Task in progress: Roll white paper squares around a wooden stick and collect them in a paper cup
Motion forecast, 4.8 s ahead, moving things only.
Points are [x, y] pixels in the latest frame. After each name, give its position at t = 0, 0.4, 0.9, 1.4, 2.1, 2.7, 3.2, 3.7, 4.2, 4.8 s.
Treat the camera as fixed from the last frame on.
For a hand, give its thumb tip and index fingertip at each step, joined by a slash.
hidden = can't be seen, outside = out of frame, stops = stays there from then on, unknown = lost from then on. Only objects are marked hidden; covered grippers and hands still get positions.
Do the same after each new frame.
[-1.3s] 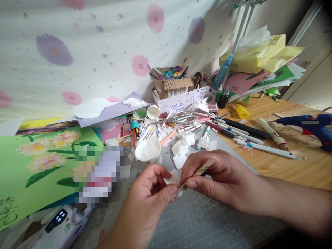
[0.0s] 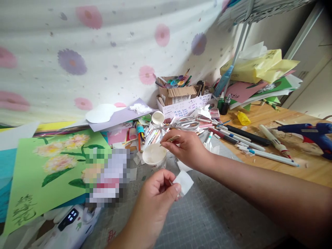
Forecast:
flat wooden stick with green print: [171, 140] [194, 152] [196, 172] [197, 168] [196, 166] [170, 142] [188, 142] [223, 174] [213, 181] [210, 174]
small stack of white paper squares: [184, 183] [180, 179] [177, 186] [180, 186] [178, 186] [142, 155] [143, 162] [185, 182] [184, 188] [188, 193]
left hand: [181, 182]/[179, 189] [175, 176]/[174, 183] [177, 176]/[175, 188] [179, 177]/[178, 189] [176, 176]/[175, 189] [137, 156]/[137, 162] [136, 165]/[139, 161] [184, 189]/[183, 178] [185, 184]/[187, 181] [187, 186]/[187, 187]
right hand: [163, 144]/[163, 146] [180, 159]/[181, 161] [184, 181]/[186, 185] [186, 175]/[186, 179] [186, 170]/[188, 177] [163, 146]/[162, 150] [180, 145]/[178, 149] [211, 182]/[208, 182] [201, 188]/[198, 192] [202, 181]/[200, 185]

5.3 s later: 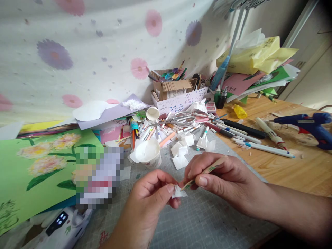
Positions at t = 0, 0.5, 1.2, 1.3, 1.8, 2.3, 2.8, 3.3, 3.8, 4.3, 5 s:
flat wooden stick with green print: [205, 172] [205, 175] [204, 171] [202, 171] [202, 171] [207, 174] [202, 166] [202, 173] stops
left hand: [176, 183]/[177, 189] [173, 181]/[176, 185] [178, 185]/[179, 183] [178, 184]/[179, 182] [178, 187]/[178, 183] [178, 183]/[178, 179] [177, 184]/[173, 174] stops
right hand: [194, 181]/[193, 185] [193, 185]/[193, 188] [192, 180]/[191, 183] [192, 178]/[191, 182] [192, 177]/[190, 180] [194, 184]/[193, 190] [192, 170]/[192, 175] [191, 181]/[190, 187] [191, 184]/[190, 187] [192, 180]/[191, 185] [194, 178]/[192, 182]

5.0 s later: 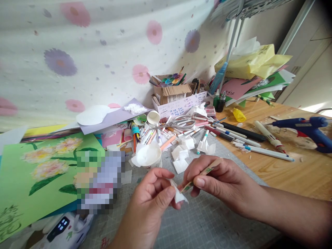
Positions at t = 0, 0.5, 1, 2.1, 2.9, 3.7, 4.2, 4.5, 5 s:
flat wooden stick with green print: [201, 176] [202, 175] [205, 183] [190, 142] [195, 163] [180, 142] [194, 173] stops
small stack of white paper squares: [179, 194] [179, 192] [178, 192] [174, 184] [175, 185] [175, 185] [174, 187] stops
left hand: [177, 182]/[173, 177] [176, 184]/[172, 177] [176, 186]/[172, 176] [171, 179]/[168, 178] [172, 183]/[166, 176] [169, 180]/[171, 182] [171, 183]/[171, 181] stops
right hand: [194, 182]/[192, 186] [195, 180]/[191, 184] [194, 193]/[192, 196] [178, 147]/[176, 151] [185, 169]/[184, 174] [170, 147]/[168, 152] [184, 178]/[183, 184] [186, 176]/[184, 180] [186, 178]/[184, 181]

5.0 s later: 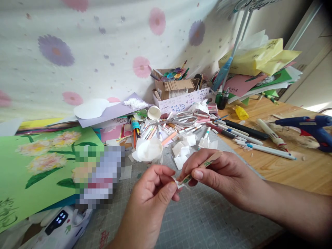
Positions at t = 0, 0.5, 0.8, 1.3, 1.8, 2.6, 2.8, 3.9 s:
flat wooden stick with green print: [199, 169] [199, 170] [200, 167] [201, 164] [201, 166] [203, 141] [197, 119] [197, 166]
left hand: [175, 180]/[174, 178] [176, 180]/[174, 176] [177, 181]/[173, 177] [177, 182]/[174, 177] [178, 181]/[174, 178] [172, 177]/[165, 167] [172, 178]/[167, 172] [172, 176]/[172, 175]
right hand: [190, 174]/[188, 177] [189, 174]/[188, 178] [191, 171]/[188, 177] [194, 165]/[191, 171] [194, 166]/[191, 175] [195, 139]/[196, 144] [188, 118]/[190, 123] [188, 173]/[184, 177]

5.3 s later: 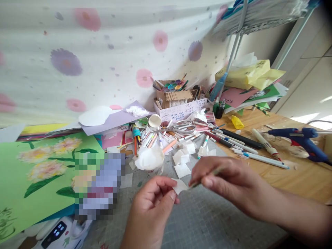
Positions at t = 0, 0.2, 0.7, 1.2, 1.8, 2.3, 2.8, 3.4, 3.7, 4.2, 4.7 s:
flat wooden stick with green print: [206, 177] [217, 176] [210, 181] [208, 184] [208, 185] [207, 182] [205, 184] [201, 177] [201, 177] [203, 144] [159, 144]
small stack of white paper squares: [180, 186] [183, 188] [181, 193] [180, 194] [181, 195] [181, 194] [181, 194] [180, 191] [180, 193] [179, 193] [180, 196]
left hand: [177, 189]/[175, 185] [181, 191]/[179, 188] [182, 191]/[182, 190] [181, 191]/[181, 190] [181, 191]/[181, 191] [181, 193]/[181, 191] [181, 192]/[179, 192] [177, 184]/[173, 185] [180, 185]/[173, 186] [175, 187]/[171, 184] [175, 188]/[175, 189]
right hand: [201, 176]/[197, 182] [208, 188]/[202, 190] [199, 192]/[194, 194] [197, 194]/[192, 195] [197, 193]/[193, 195] [196, 191]/[190, 193] [195, 192]/[189, 194] [193, 181]/[190, 191] [194, 180]/[191, 189] [196, 142]/[195, 146] [152, 148]/[151, 151]

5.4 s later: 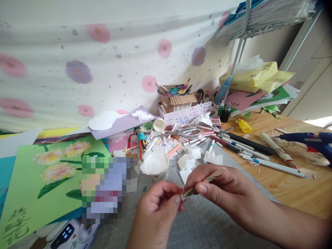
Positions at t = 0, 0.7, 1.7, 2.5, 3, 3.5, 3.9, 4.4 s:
flat wooden stick with green print: [204, 183] [201, 185] [203, 181] [203, 184] [205, 184] [203, 147] [161, 147] [198, 178]
small stack of white paper squares: [183, 197] [181, 197] [181, 193] [182, 197] [182, 195] [180, 184] [180, 187] [176, 186]
left hand: [181, 193]/[182, 195] [182, 193]/[180, 195] [180, 196]/[177, 196] [184, 197]/[181, 206] [185, 197]/[182, 205] [179, 196]/[177, 205] [180, 196]/[179, 205] [179, 191]/[177, 200]
right hand: [194, 186]/[190, 192] [192, 190]/[188, 199] [192, 183]/[191, 192] [195, 185]/[192, 193] [196, 187]/[193, 195] [195, 144]/[196, 151] [156, 147]/[159, 149] [190, 181]/[186, 189]

